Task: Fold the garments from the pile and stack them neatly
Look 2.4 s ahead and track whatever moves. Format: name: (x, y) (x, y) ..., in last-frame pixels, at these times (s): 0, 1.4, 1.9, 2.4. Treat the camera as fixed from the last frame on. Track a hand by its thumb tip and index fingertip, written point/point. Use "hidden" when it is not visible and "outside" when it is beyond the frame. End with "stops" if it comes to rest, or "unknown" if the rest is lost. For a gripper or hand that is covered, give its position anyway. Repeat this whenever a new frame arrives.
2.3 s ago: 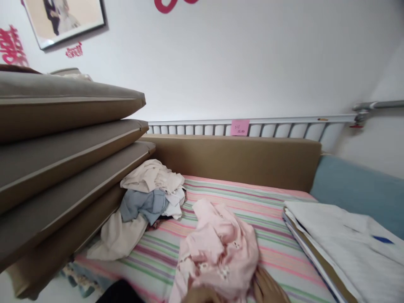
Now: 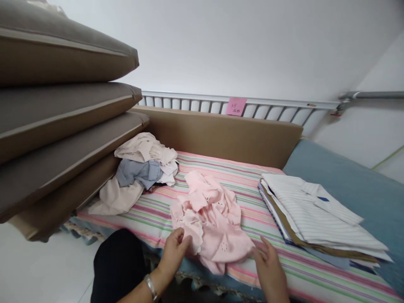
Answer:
left hand: (193, 236)/(186, 243) (182, 200)/(187, 200) (181, 198)/(179, 205) (169, 202)/(166, 202)
right hand: (253, 244)/(256, 237) (239, 222)/(235, 216) (226, 237)/(233, 231) (257, 196)/(252, 197)

